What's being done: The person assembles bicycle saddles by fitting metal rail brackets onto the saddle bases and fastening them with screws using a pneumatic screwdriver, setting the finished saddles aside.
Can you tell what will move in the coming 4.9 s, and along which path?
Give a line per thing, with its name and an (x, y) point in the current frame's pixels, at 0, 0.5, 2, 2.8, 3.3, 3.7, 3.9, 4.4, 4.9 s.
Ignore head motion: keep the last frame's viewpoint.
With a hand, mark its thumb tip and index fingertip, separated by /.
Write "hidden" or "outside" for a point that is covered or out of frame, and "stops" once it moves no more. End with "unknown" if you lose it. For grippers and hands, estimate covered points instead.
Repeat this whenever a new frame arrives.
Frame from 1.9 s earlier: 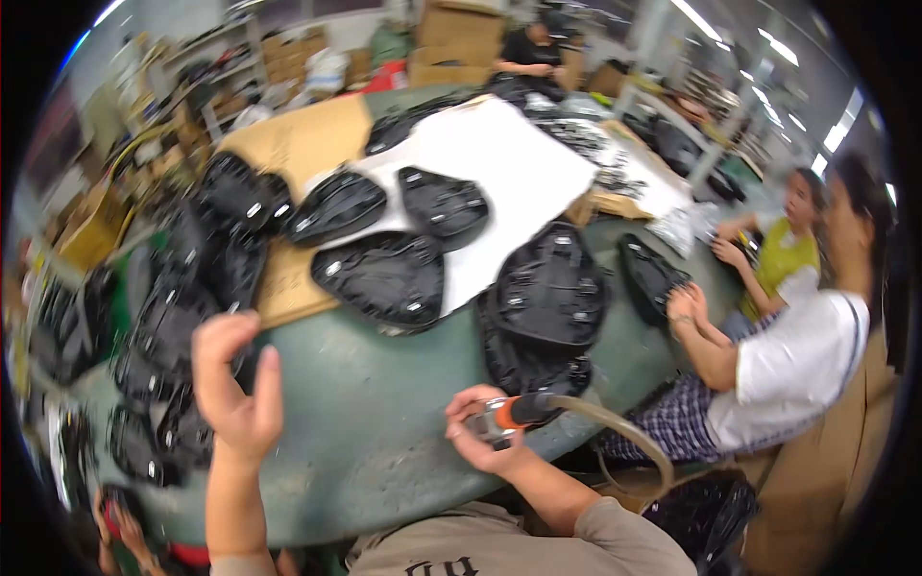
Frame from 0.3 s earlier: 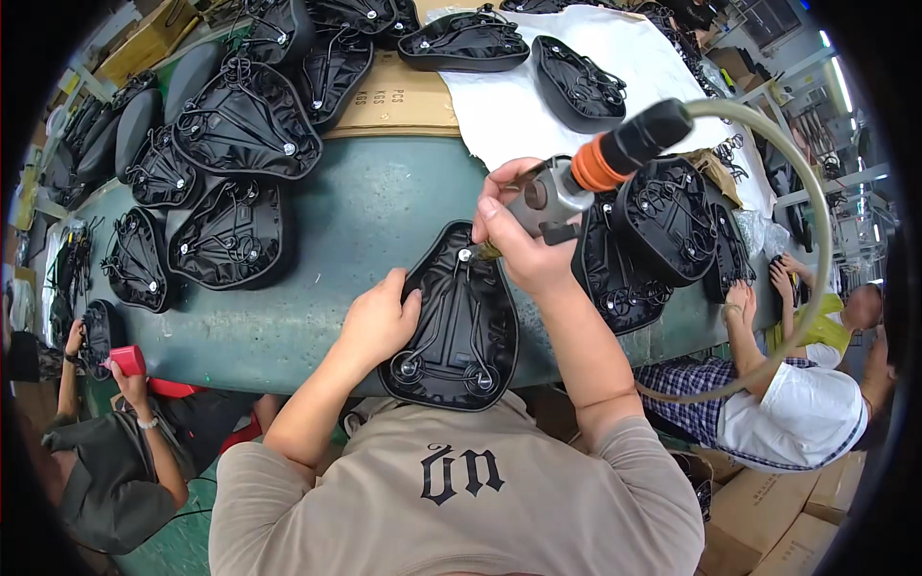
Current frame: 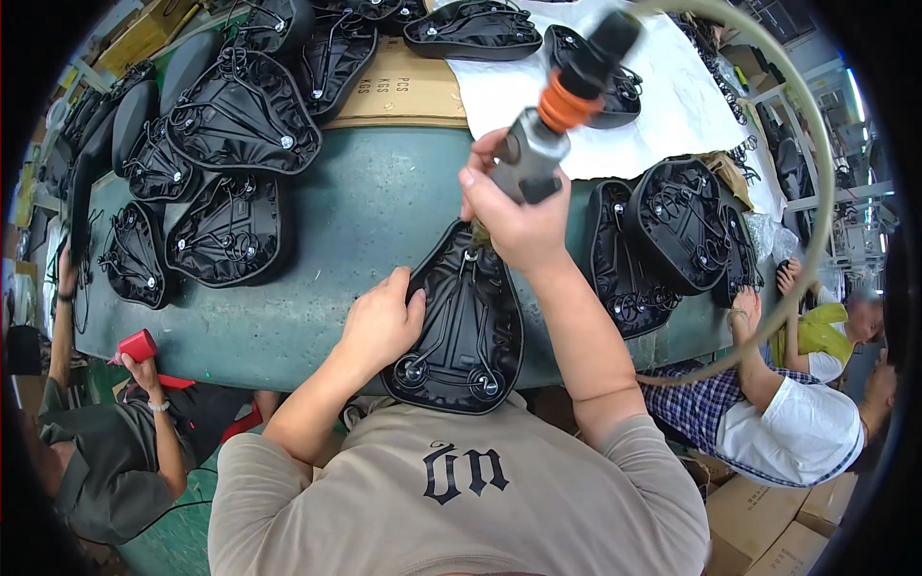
pneumatic screwdriver: (536, 147) (538, 151) (619, 273) (610, 230) (646, 361) (625, 331) (622, 331) (605, 302) (568, 287)
black bicycle saddle: (458, 325) (456, 328) (423, 278) (437, 307) (400, 273) (404, 272) (403, 274) stops
left hand: (417, 294)/(405, 277) (418, 294)/(405, 274) (411, 265)/(429, 243) (436, 313)/(431, 295) (398, 284)/(381, 254) (398, 280)/(388, 253) stops
right hand: (467, 174)/(478, 150) (467, 179)/(475, 176) (536, 270)/(552, 225) (535, 241)/(535, 203) (590, 354)/(607, 288) (550, 316)/(559, 255) (549, 323)/(564, 265) (547, 294)/(556, 243) (492, 278)/(514, 238)

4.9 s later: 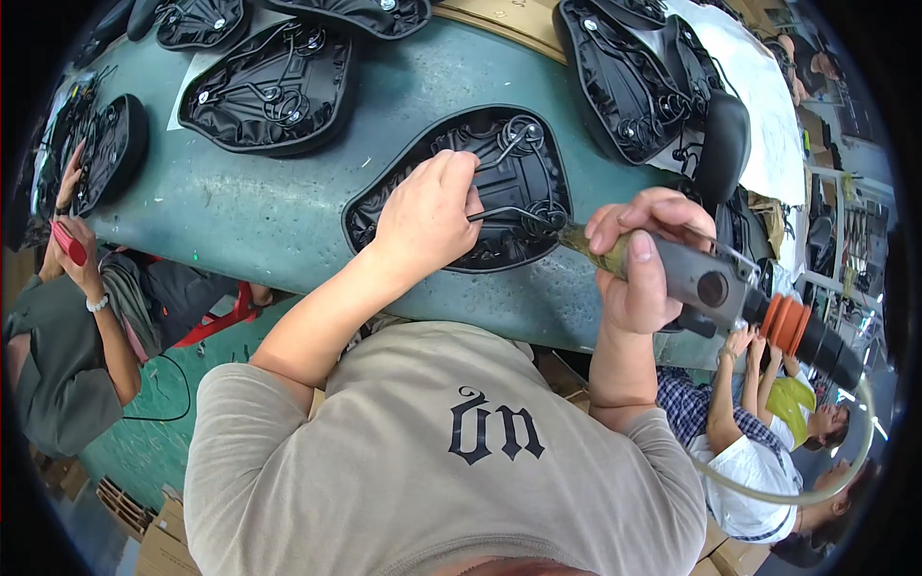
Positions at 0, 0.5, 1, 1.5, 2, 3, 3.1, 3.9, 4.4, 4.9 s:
pneumatic screwdriver: (700, 281) (696, 294) (699, 270) (694, 273) (686, 298) (737, 246) (717, 218) (684, 115) (753, 205) (759, 315)
black bicycle saddle: (464, 192) (465, 190) (327, 163) (186, 193) (191, 204) stops
black bicycle saddle: (619, 79) (619, 79) (619, 79) (619, 79) (619, 79) (517, 265) (518, 263) (515, 260) (510, 255) (503, 242)
left hand: (466, 193)/(468, 166) (465, 194)/(469, 164) (282, 205)/(246, 186) (179, 178)/(158, 188) (521, 124)/(510, 93) (469, 205)/(445, 199) (470, 207)/(450, 194) (475, 211)/(457, 197) (450, 200)/(432, 177) (481, 199)/(515, 177)
right hand: (625, 238)/(662, 208) (647, 262)/(673, 227) (653, 242)/(670, 221) (651, 243)/(668, 225) (645, 264)/(680, 247) (676, 206)/(705, 186) (650, 181)/(675, 161) (612, 106)/(611, 106) (688, 178)/(711, 119) (712, 282)/(739, 245)

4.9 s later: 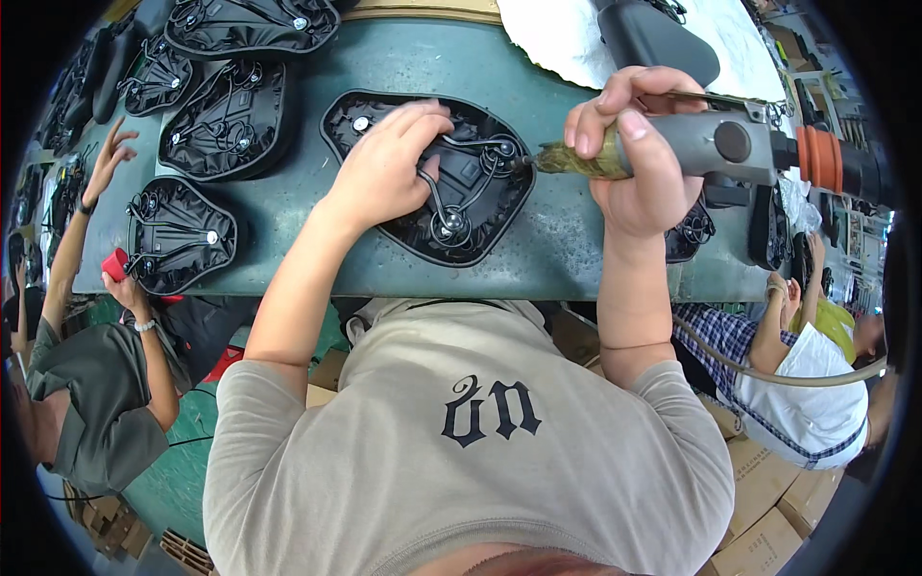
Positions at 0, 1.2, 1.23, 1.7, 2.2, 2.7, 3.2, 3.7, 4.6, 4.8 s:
pneumatic screwdriver: (713, 145) (645, 95) (647, 96) (733, 181) (679, 168) (620, 134) (693, 160) (654, 183) (633, 199) (632, 208)
black bicycle saddle: (435, 176) (430, 173) (429, 174) (429, 172) (424, 144) (419, 142) (406, 151) (100, 95) (104, 231) (104, 231)
left hand: (424, 156)/(444, 125) (422, 157)/(439, 134) (422, 160)/(438, 135) (418, 164)/(427, 136) (424, 154)/(413, 121) (422, 148)/(413, 116) (413, 165)/(394, 139) (101, 78)/(92, 99) (542, 21)/(519, 3) (625, 33)/(601, 48)
right hand: (642, 130)/(647, 78) (560, 93)/(566, 63) (558, 93)/(565, 59) (667, 132)/(688, 84) (595, 143)/(613, 91) (527, 137)/(547, 106) (631, 146)/(649, 109) (600, 164)/(620, 142) (581, 178)/(609, 153) (580, 183)/(610, 164)

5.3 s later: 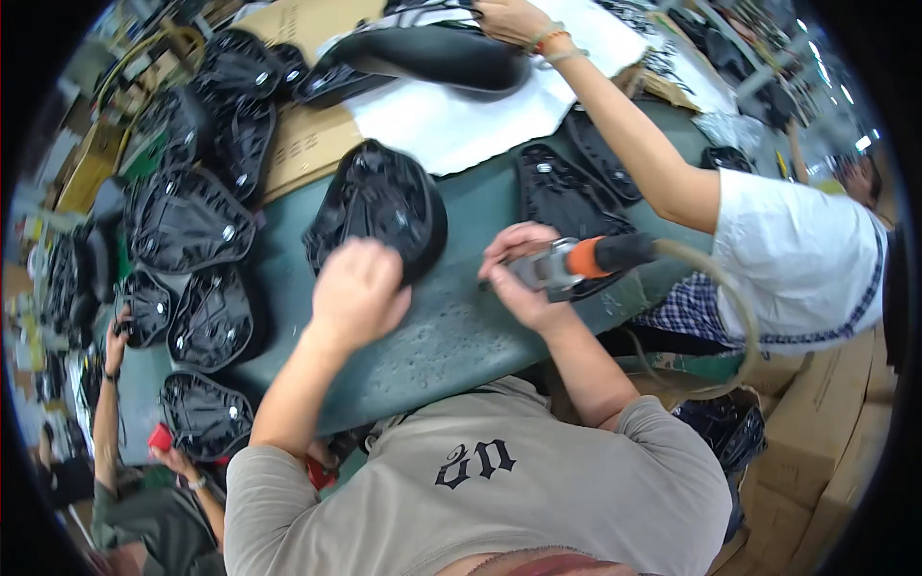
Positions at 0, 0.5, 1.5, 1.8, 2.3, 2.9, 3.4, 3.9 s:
pneumatic screwdriver: (550, 268) (454, 179) (310, 172) (312, 174) (557, 229) (507, 183) (460, 175) (483, 212)
black bicycle saddle: (377, 216) (362, 339) (363, 331) (367, 337) (378, 337) (375, 311) (377, 311) (400, 324)
left hand: (402, 285)/(394, 263) (387, 343)/(372, 319) (384, 331)/(384, 317) (376, 331)/(383, 315) (373, 323)/(388, 305) (362, 300)/(370, 276) (364, 301)/(377, 273) (377, 319)/(391, 288)
right hand: (491, 269)/(506, 241) (383, 211)/(378, 172) (284, 218)/(285, 208) (288, 225)/(281, 206) (495, 240)/(473, 178) (456, 207)/(429, 169) (411, 216)/(398, 198) (416, 250)/(410, 217)

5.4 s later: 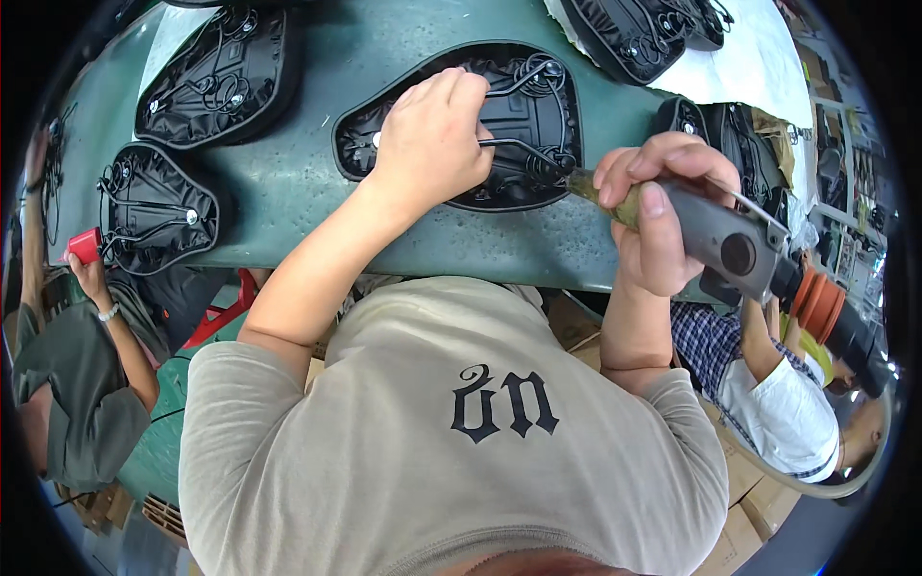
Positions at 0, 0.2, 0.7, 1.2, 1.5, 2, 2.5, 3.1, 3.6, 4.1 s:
pneumatic screwdriver: (717, 240) (706, 238) (742, 223) (690, 202) (690, 225) (705, 212) (675, 228) (765, 153) (710, 57) (645, 14)
black bicycle saddle: (468, 127) (467, 126) (458, 133) hidden (154, 36) stops
black bicycle saddle: (622, 36) (622, 36) (622, 36) (622, 36) (622, 36) (622, 36) (615, 13) (530, 211) (504, 206) (506, 205)
left hand: (468, 122)/(475, 96) (469, 124)/(474, 98) (446, 140)/(435, 117) unknown
right hand: (635, 191)/(673, 166) (615, 196)/(648, 176) (679, 180)/(704, 154) (644, 172)/(671, 155) (639, 185)/(669, 169) (643, 171)/(670, 157) (629, 187)/(678, 163) (701, 112)/(710, 86) (631, 33)/(657, 12) (573, 1)/outside

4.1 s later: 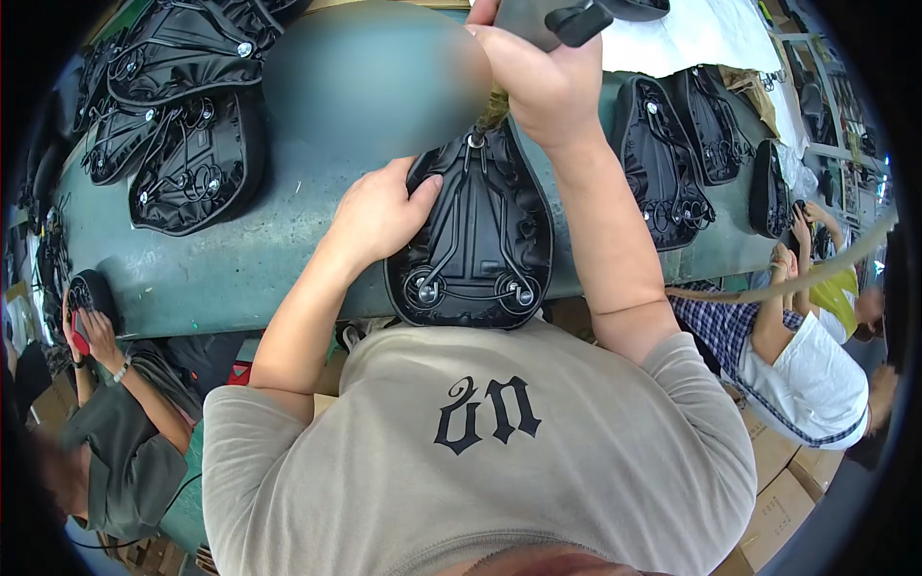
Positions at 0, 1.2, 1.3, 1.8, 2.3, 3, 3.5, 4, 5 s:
pneumatic screwdriver: (547, 17) (729, 208) (706, 183) (640, 128) (759, 290) (610, 294) (671, 349) (657, 175) (693, 176)
black bicycle saddle: (473, 235) (415, 189) (408, 185) (406, 179) (396, 183) (398, 193) (393, 191) (251, 166) (119, 134)
left hand: (435, 180)/(413, 172) (372, 156)/(411, 112) (380, 154)/(415, 123) (386, 149)/(414, 121) (401, 168)/(382, 136) (416, 186)/(404, 150) (411, 185)/(400, 150) (232, 204)/(192, 220) (140, 175)/(125, 179)
right hand: (469, 30)/(478, 17) (657, 178)/(662, 106) (629, 163)/(632, 98) (558, 134)/(554, 92) (699, 257)/(720, 187) (516, 263)/(544, 208) (594, 310)/(638, 237) (598, 161)/(610, 134) (657, 158)/(663, 150)

